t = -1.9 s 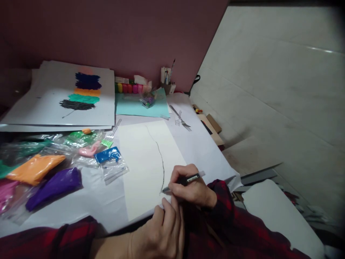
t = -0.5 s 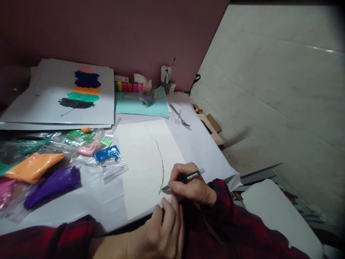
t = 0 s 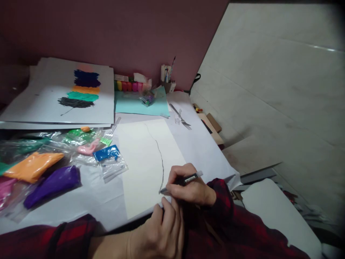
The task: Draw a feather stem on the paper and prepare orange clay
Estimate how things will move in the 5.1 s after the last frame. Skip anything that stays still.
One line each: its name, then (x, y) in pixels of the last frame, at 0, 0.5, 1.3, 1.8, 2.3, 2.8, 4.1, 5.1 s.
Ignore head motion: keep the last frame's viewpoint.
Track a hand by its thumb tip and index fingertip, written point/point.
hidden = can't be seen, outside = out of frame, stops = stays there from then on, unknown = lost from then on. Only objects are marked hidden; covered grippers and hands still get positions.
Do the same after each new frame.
black pen: (182, 181) (183, 179) (183, 180) (183, 182) (186, 175) (186, 176) (215, 131) (172, 120)
right hand: (169, 188)/(172, 190) (170, 184)/(173, 187) (169, 186)/(172, 189) (168, 189)/(172, 192) (172, 175)/(176, 179) (172, 178)/(175, 182) (195, 130)/(202, 136) (163, 117)/(161, 116)

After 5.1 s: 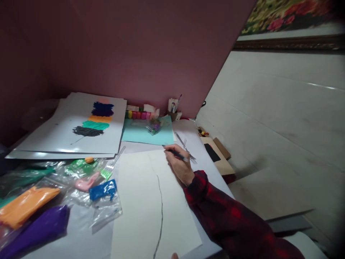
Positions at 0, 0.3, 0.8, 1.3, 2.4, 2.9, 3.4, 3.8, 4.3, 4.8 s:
black pen: (176, 154) (187, 144) (170, 144) (176, 155) (175, 202) (170, 189) (168, 188) (139, 158) (147, 167) (142, 165)
clear plastic fork: (183, 150) (183, 150) (183, 150) (183, 150) (183, 150) (183, 150) (183, 150) (183, 150) (182, 142) (128, 117)
clear pen cap: hidden (168, 146) hidden hidden (137, 169) (148, 175) (142, 178) hidden hidden hidden
right hand: (167, 151)/(165, 149) (181, 140)/(180, 140) (169, 146)/(165, 141) (168, 156)/(166, 145) (166, 204)/(152, 191) (161, 190)/(152, 184) (148, 190)/(139, 173) (185, 140)/(187, 146) (182, 139)/(184, 145) (123, 121)/(130, 125)

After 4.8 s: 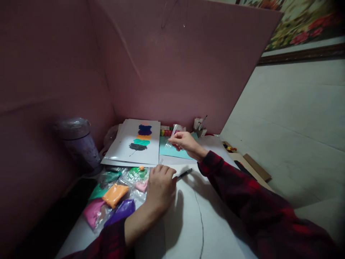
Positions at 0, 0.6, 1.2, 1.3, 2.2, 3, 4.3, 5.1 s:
clear plastic fork: (172, 137) hidden hidden hidden hidden hidden (186, 192) (187, 191)
paper with multicolored clay feather: (137, 142) (137, 142) (137, 142) hidden hidden (185, 183) stops
left hand: (173, 177)/(175, 176) (168, 175)/(168, 176) (168, 175)/(169, 177) (167, 173)/(168, 176) outside (189, 202)/(200, 195) (193, 191)/(191, 196) (194, 190)/(193, 199)
right hand: (168, 140)/(173, 143) (161, 141)/(161, 139) (157, 141)/(158, 140) unknown

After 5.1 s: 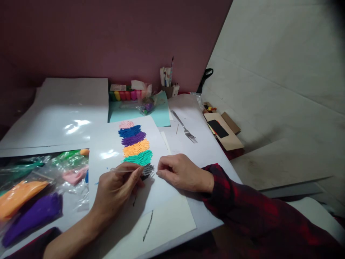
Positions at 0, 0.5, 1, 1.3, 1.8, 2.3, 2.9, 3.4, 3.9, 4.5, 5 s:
clear plastic fork: (135, 170) (135, 171) (134, 169) (133, 169) (127, 171) (132, 171) (135, 169) (134, 168) (131, 169) (135, 171) (136, 169)
left hand: (143, 168)/(143, 178) (142, 168)/(141, 176) (141, 168)/(137, 182) (141, 168)/(138, 178) (135, 170)/(136, 175) (141, 169)/(141, 176) (142, 168)/(141, 184) (142, 169)/(136, 191) (140, 169)/(138, 187) (143, 169)/(143, 177) (143, 169)/(141, 180)

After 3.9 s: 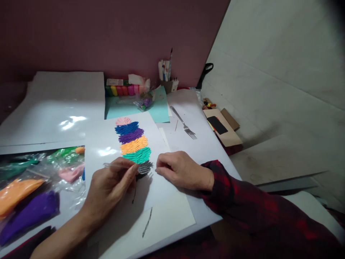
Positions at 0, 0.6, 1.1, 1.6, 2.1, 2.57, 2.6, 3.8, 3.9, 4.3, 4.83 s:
clear plastic fork: (128, 167) (133, 168) (134, 167) (126, 166) (130, 165) (127, 165) (127, 165) (130, 165) (130, 165) (114, 167) (63, 171)
left hand: (138, 167)/(136, 184) (141, 167)/(142, 174) (141, 166)/(139, 177) (137, 167)/(135, 179) (138, 166)/(135, 182) (137, 166)/(134, 175) (137, 166)/(134, 176) (139, 165)/(132, 180) (138, 165)/(131, 179) (129, 166)/(127, 178) (90, 159)/(100, 157)
right hand: (158, 169)/(161, 172) (157, 169)/(160, 172) (157, 169)/(160, 172) (158, 169)/(161, 172) (158, 170)/(160, 172) (158, 169)/(161, 172) (158, 169)/(161, 172) (158, 169)/(160, 172) (158, 169)/(160, 172) (158, 170)/(161, 173) (161, 156)/(164, 160)

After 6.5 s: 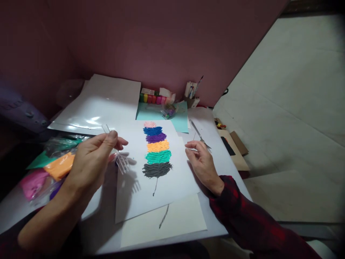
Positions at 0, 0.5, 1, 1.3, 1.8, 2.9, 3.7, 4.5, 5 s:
black pen: hidden hidden hidden hidden (156, 149) (156, 149) (156, 149) (154, 140) (122, 130)
clear plastic fork: (115, 150) (120, 149) (116, 152) hidden hidden hidden hidden (178, 145) (189, 137)
paper with multicolored clay feather: (157, 160) (156, 159) (157, 166) (134, 108) (107, 110) (93, 105) stops
left hand: (118, 130)/(123, 141) (122, 131)/(125, 145) (115, 130)/(122, 146) (76, 205)/(104, 198) (87, 240)/(118, 215) (153, 185)/(147, 191) (158, 176)/(156, 184) (142, 148)/(144, 152) (116, 141)/(113, 147)
right hand: (188, 149)/(186, 148) (184, 147)/(186, 145) (184, 146)/(186, 143) (165, 80)/(168, 75) (131, 100)/(134, 100) (118, 106)/(122, 107) (160, 180)/(154, 172) (187, 140)/(187, 144) (190, 139)/(189, 140)

